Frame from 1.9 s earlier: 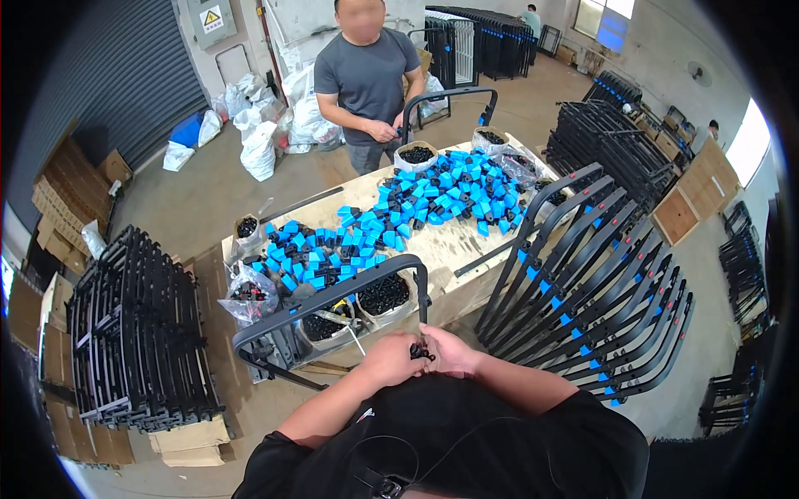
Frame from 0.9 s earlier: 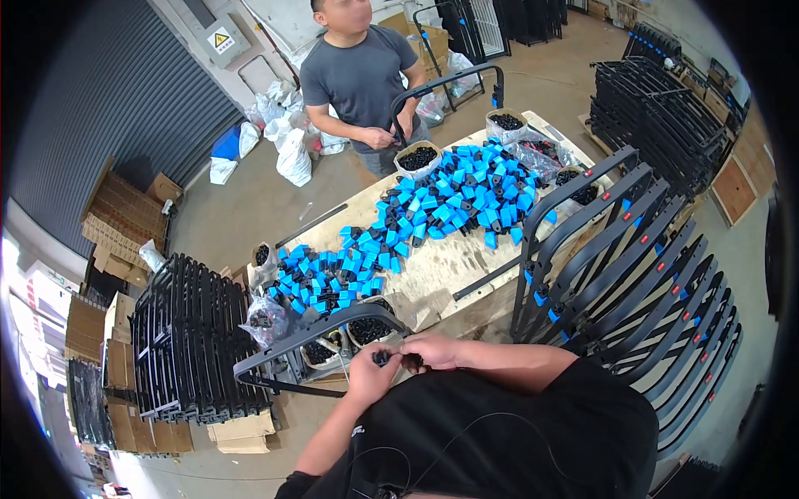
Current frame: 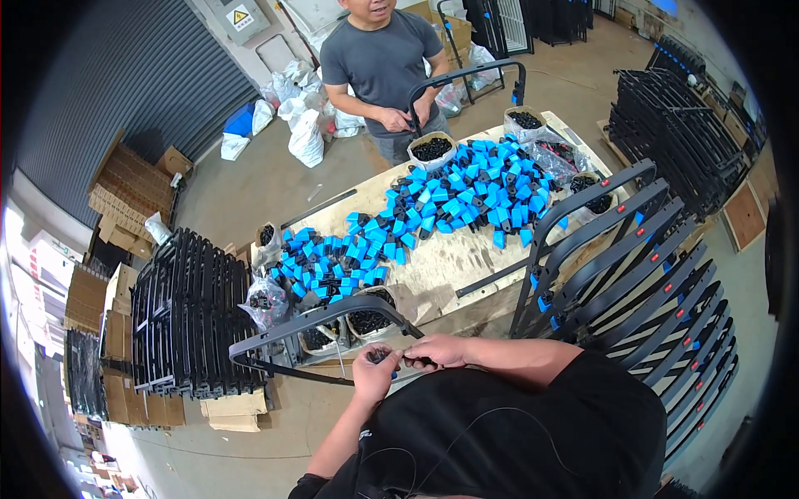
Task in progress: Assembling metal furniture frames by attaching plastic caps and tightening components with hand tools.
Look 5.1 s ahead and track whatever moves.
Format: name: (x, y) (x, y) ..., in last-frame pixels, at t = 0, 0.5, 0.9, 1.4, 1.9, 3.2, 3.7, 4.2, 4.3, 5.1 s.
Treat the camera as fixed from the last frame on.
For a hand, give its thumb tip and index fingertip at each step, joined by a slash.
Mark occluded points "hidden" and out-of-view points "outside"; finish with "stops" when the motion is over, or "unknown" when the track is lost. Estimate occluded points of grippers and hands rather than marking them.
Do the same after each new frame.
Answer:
blue and black plastic clip: (395, 374) (398, 374) (396, 371) (398, 370) (417, 355) (414, 352) stops
left hand: (399, 352)/(392, 353) (403, 350)/(397, 354) (399, 350)/(393, 353) (404, 356)/(402, 352) (421, 343)/(419, 342) (416, 343)/(418, 337) (412, 345)/(416, 343) (414, 348)/(415, 351) (413, 347)/(415, 350) (417, 353)/(419, 353)
right hand: (406, 353)/(408, 365) (411, 349)/(413, 362) (410, 350)/(410, 360) (424, 337)/(427, 348) (433, 330)/(437, 341) (414, 324)/(417, 335) stops

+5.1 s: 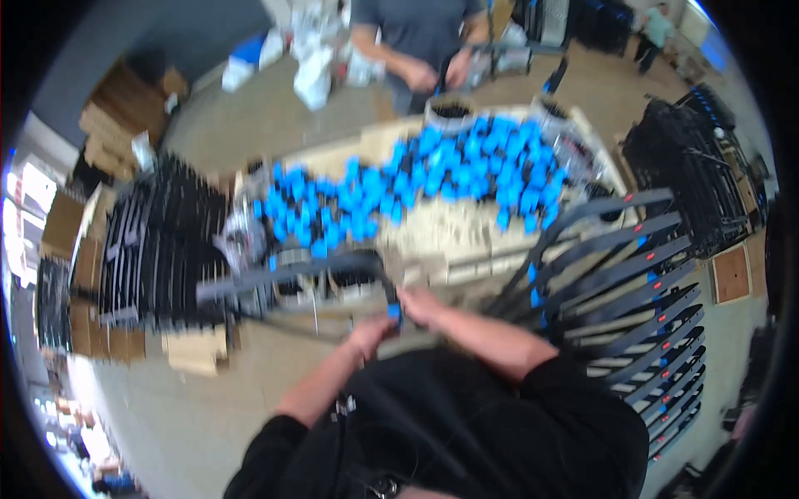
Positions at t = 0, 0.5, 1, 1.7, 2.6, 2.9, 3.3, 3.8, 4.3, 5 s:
black U-shaped metal frame: (300, 268) (295, 258) (295, 265) (296, 267) (302, 262) (308, 258) (315, 249) (313, 248) (306, 249) (304, 251)

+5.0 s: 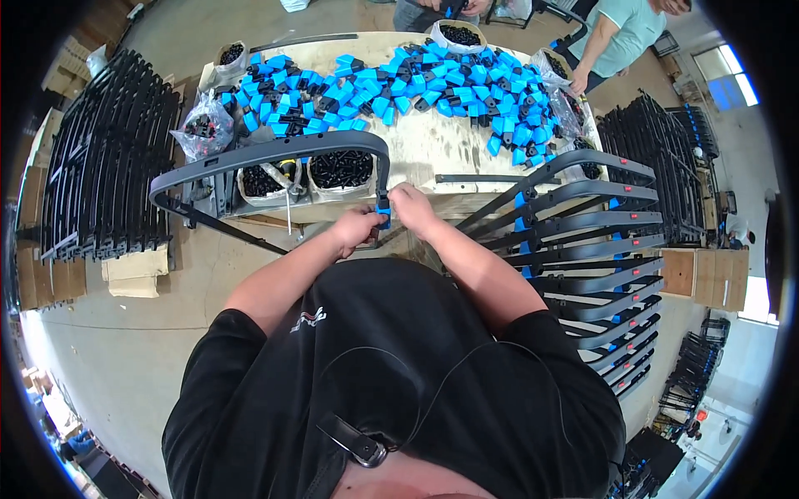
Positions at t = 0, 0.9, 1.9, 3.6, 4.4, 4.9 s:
black U-shaped metal frame: (275, 148) (277, 151) (296, 144) (329, 139) (266, 158) (258, 154)
short black metal bar: hidden hidden hidden (464, 212) (403, 258) (418, 248)
left hand: (385, 217)/(384, 218) (374, 220)/(374, 214) (237, 181)/(230, 185) (315, 124)/(299, 131) (331, 130)/(311, 144) (331, 134)/(312, 142)
right hand: (390, 191)/(391, 196) (378, 204)/(402, 203) (404, 283)/(418, 287) (437, 227)/(436, 235) (384, 269)/(392, 280) (398, 252)/(401, 262)

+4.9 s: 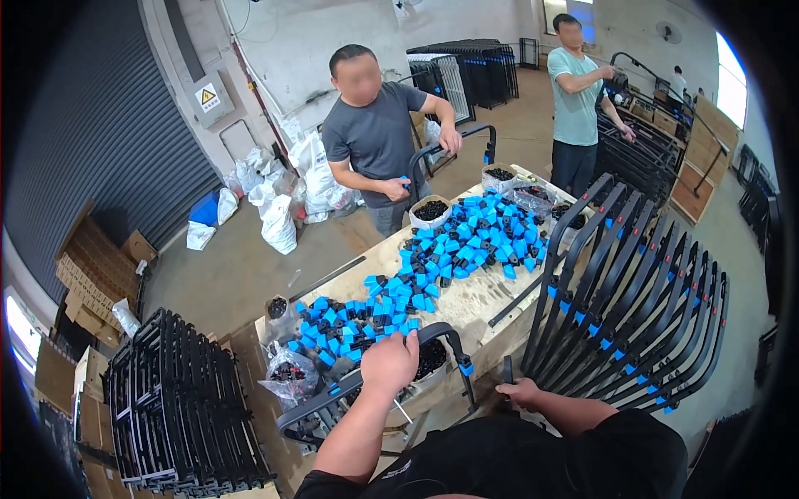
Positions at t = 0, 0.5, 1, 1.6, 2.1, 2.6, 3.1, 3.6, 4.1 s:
black U-shaped metal frame: (368, 372) (384, 367) (405, 345) (385, 360) (375, 370) (375, 368) stops
handful of small black fasteners: hidden hidden hidden hidden (468, 389) (469, 384) (476, 384) (472, 365) (474, 373)
short black metal bar: (509, 378) (489, 322) (469, 321) stops
left hand: (412, 336)/(399, 349) (410, 342)/(396, 351) (404, 337)/(394, 343) (410, 346)/(398, 338) (474, 398)/(474, 383) (469, 387)/(467, 378) (465, 370)/(466, 375) (477, 379)/(465, 369) (476, 382)/(469, 372)
right hand: (498, 391)/(504, 398) (484, 342)/(493, 343) (472, 341)/(481, 338) (490, 376)/(494, 383) (462, 359)/(451, 378) (457, 360)/(448, 379) (457, 364)/(462, 383) (460, 355)/(457, 366) (464, 364)/(454, 374)

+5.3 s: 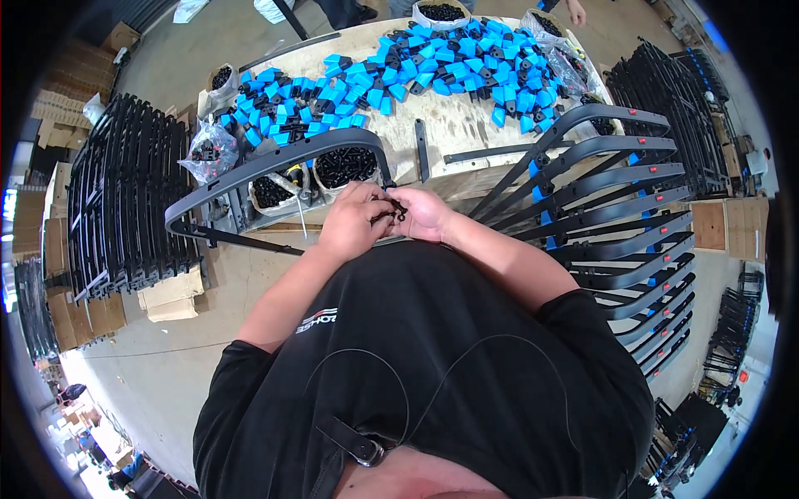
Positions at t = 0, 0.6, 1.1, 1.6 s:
left hand: (386, 219)/(389, 208) (375, 211)/(372, 202) (377, 219)/(378, 208) (375, 173)/(377, 185)
right hand: (391, 191)/(373, 200) (384, 200)/(378, 209) (382, 210)/(382, 221) (395, 176)/(402, 173)

